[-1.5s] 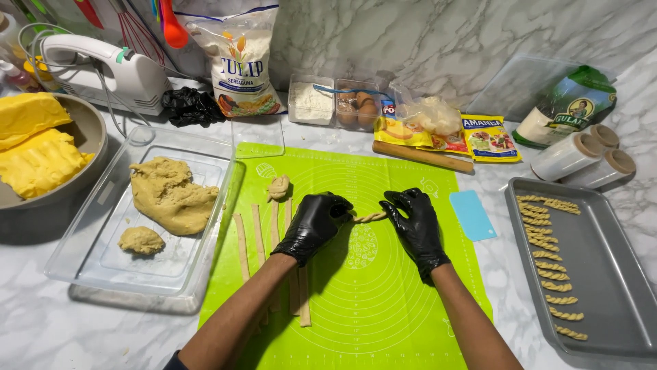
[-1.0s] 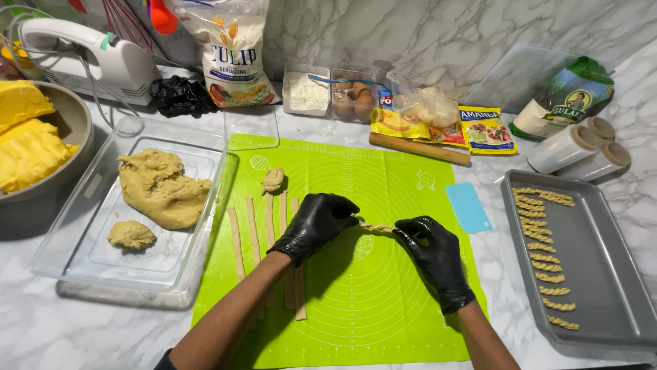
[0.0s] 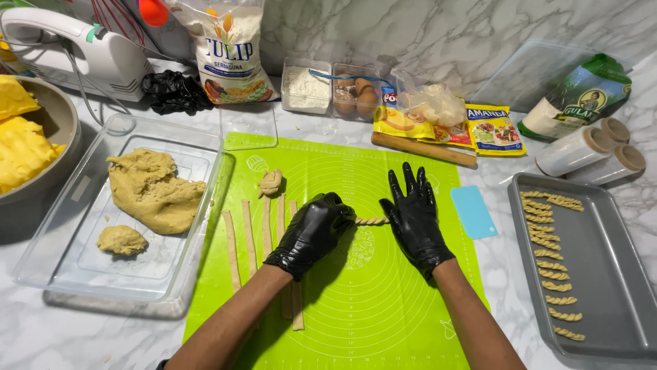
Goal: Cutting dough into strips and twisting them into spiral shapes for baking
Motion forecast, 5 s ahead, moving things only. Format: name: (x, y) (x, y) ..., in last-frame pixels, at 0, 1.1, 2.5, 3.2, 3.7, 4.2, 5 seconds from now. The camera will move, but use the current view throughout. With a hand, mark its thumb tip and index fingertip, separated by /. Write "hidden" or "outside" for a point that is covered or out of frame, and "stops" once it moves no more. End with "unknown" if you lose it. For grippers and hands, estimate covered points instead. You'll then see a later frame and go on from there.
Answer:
twisted dough strip: (372, 221) (371, 210) (370, 217) (368, 212) (365, 209) stops
left hand: (350, 224)/(352, 216) (342, 221)/(352, 203) (339, 216)/(350, 208) (334, 216)/(348, 203) (343, 215)/(352, 203) (351, 211)/(354, 205) (339, 206)/(342, 196)
right hand: (381, 201)/(388, 171) (381, 212)/(388, 205) (383, 234)/(378, 203) (387, 225)/(379, 205) (378, 209)/(383, 202) (381, 206)/(384, 204) (382, 204)/(387, 202)

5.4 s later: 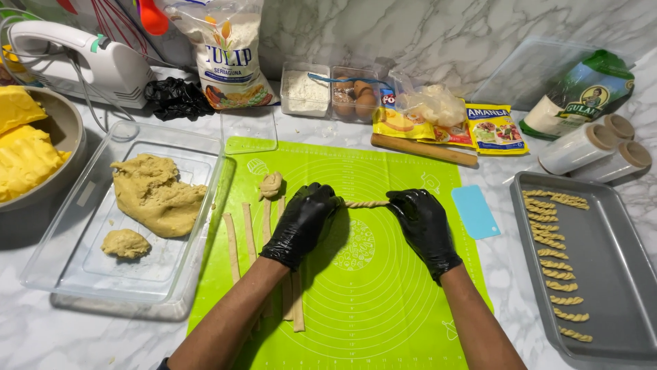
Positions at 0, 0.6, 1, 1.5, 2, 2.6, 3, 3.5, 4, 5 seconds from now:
light blue plastic dough scraper: (475, 212) (475, 212) (475, 212) (472, 210) (472, 204) (352, 205) (345, 184) (409, 196) (398, 202) (416, 186)
left hand: (333, 211)/(343, 200) (348, 202)/(343, 191) (352, 200)/(349, 189) (349, 192)/(345, 184) (353, 190)/(349, 187) (342, 189)/(338, 190) (338, 190)/(335, 194) (344, 208)/(343, 201) (379, 219)/(373, 196) (337, 203)/(341, 186)
right hand: (385, 203)/(390, 199) (393, 204)/(391, 200) (416, 204)/(413, 184) (458, 211)/(493, 207) (447, 210)/(478, 204) (350, 202)/(366, 191) (340, 182)/(348, 175) (402, 193)/(413, 188) (392, 196)/(401, 195) (382, 199)/(385, 198)

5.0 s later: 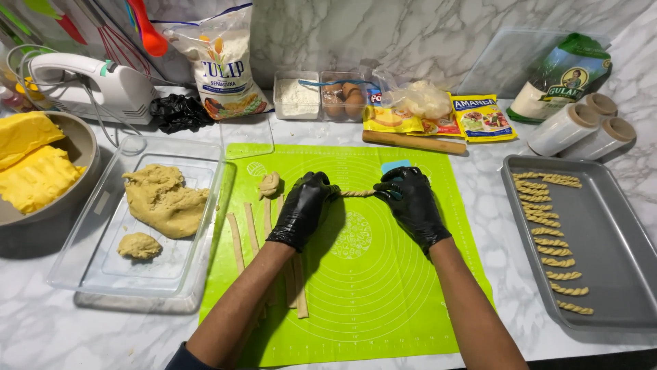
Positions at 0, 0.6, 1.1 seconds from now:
left hand: (333, 198)/(336, 182) (326, 196)/(332, 184) (318, 195)/(327, 186)

